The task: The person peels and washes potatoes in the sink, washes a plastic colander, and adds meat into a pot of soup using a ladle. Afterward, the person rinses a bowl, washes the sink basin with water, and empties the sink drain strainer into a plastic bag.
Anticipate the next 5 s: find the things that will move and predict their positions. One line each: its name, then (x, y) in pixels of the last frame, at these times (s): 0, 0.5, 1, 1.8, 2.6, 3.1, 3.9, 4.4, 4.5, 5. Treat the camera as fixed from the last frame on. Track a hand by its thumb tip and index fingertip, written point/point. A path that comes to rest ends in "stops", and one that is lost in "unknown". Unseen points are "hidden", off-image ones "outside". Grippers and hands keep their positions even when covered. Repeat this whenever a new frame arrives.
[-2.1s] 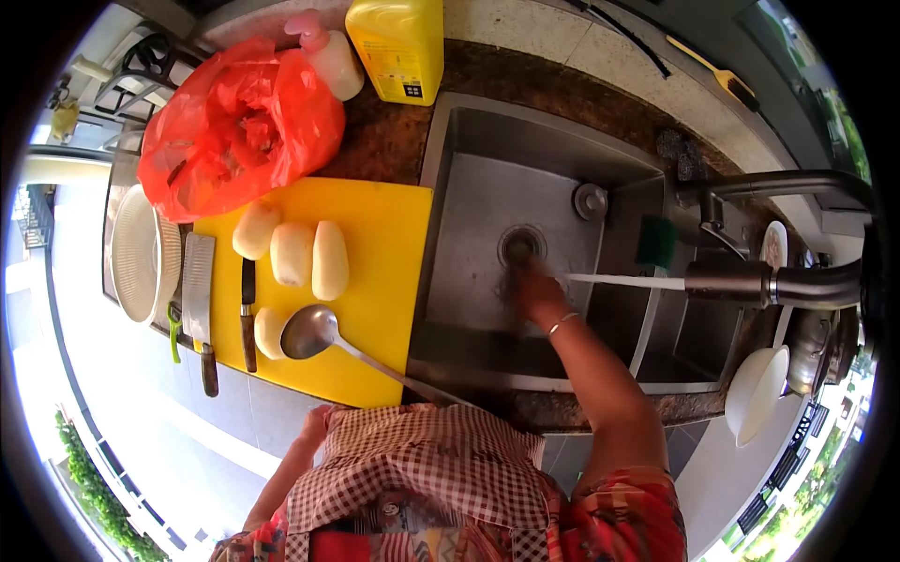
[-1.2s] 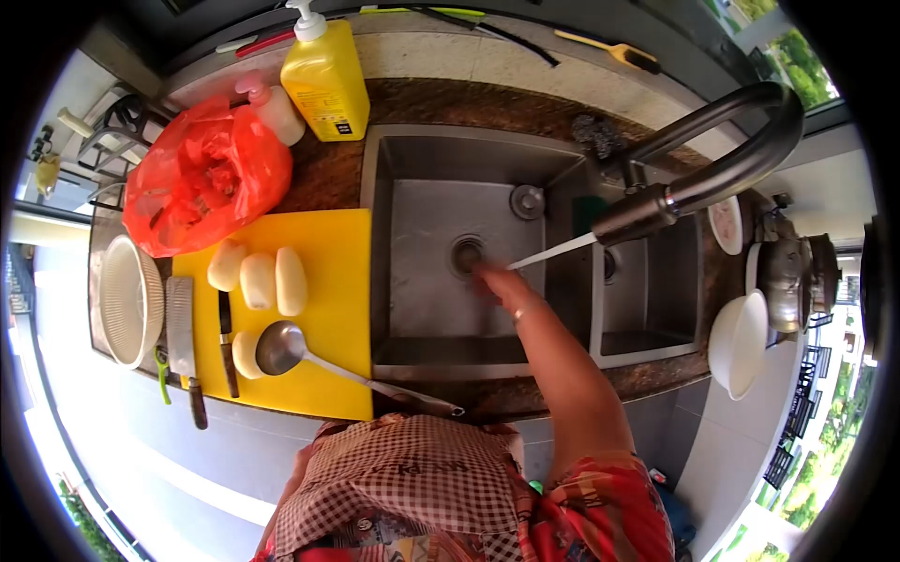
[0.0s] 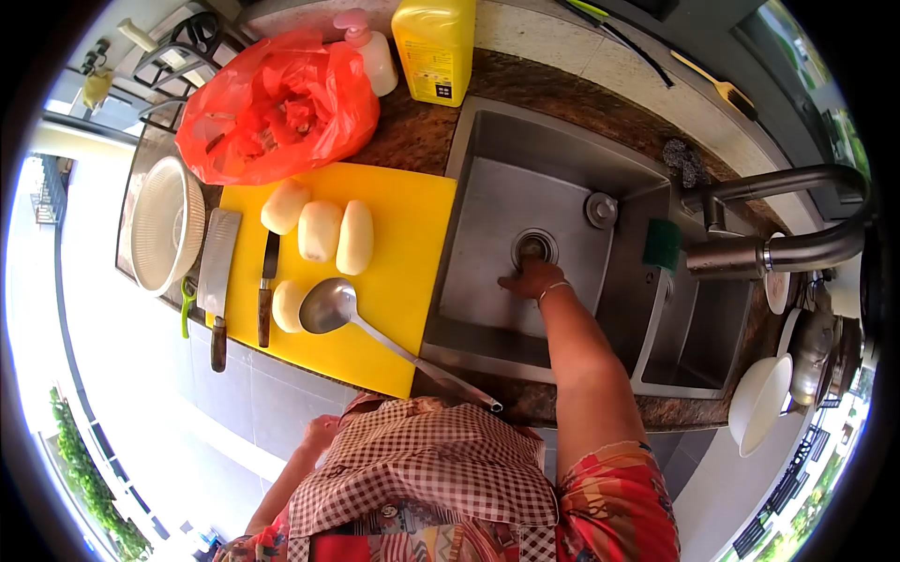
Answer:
metal sink drain strainer: (533, 249) (534, 249) (549, 247) (532, 298) (233, 52) (224, 85) (242, 152) (485, 340) (506, 323) (536, 251)
left hand: (338, 421)/(337, 419) (339, 420)/(339, 418) (312, 419)/(321, 407) (496, 276)/(512, 321) (187, 97)/(213, 67) (161, 97)/(202, 70) (143, 172)/(193, 137) (446, 322)/(488, 305) (437, 341)/(463, 332) (313, 402)/(324, 406)
right hand: (503, 285)/(526, 270) (524, 269)/(529, 261) (541, 287)/(540, 277) (512, 376)/(527, 357) (544, 361)/(545, 360) (544, 362)/(543, 360) (544, 357)/(558, 343) (425, 384)/(468, 323) (476, 353)/(516, 302) (526, 271)/(554, 243)

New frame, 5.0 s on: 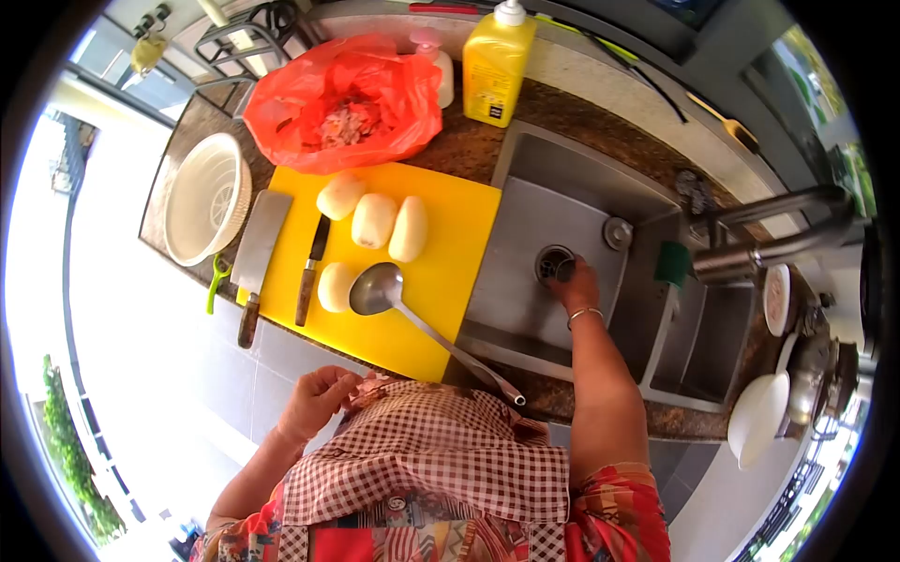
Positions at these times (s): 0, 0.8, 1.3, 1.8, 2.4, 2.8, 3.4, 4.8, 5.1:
steel ladle: (398, 305) (398, 305) (404, 319) (673, 375) (772, 423) (760, 415) hidden hidden hidden
small wooden-handled knife: (312, 267) (312, 267) (312, 267) (312, 267) (312, 267) (312, 267) (312, 267) (187, 177) (188, 175)
left hand: (353, 378)/(361, 384) (342, 385)/(339, 380) (344, 375)/(340, 373) (444, 370)/(452, 364) (525, 374)/(527, 354) (520, 372)/(522, 346) (341, 379)/(332, 370) (168, 204)/(180, 181) (166, 203)/(177, 180)
right hand: (550, 281)/(576, 258) (519, 279)/(531, 265) (474, 375)/(482, 362) (626, 446)/(630, 440) (754, 448)/(753, 447) (756, 442)/(759, 444) (650, 372)/(665, 351) (456, 322)/(468, 300) (248, 199)/(239, 137)

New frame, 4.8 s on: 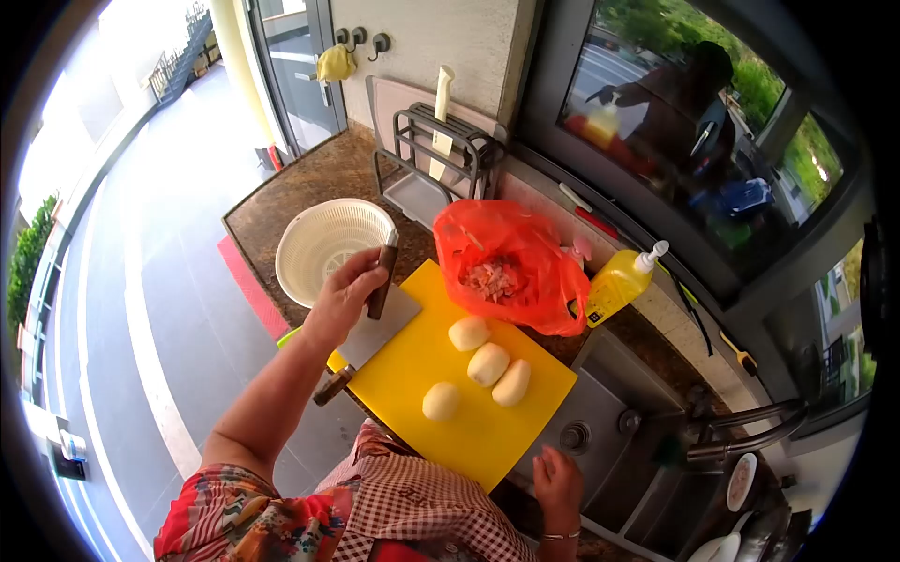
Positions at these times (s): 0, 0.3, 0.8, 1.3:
small wooden-handled knife: (388, 253) (384, 248) (371, 249) (507, 207)
left hand: (381, 273)/(389, 256) (371, 266)/(380, 250) (357, 267)/(366, 249) (497, 219)/(497, 202)
right hand: (537, 458)/(547, 445) (472, 328)/(495, 284) (480, 245)/(478, 226) (499, 277)/(503, 262)

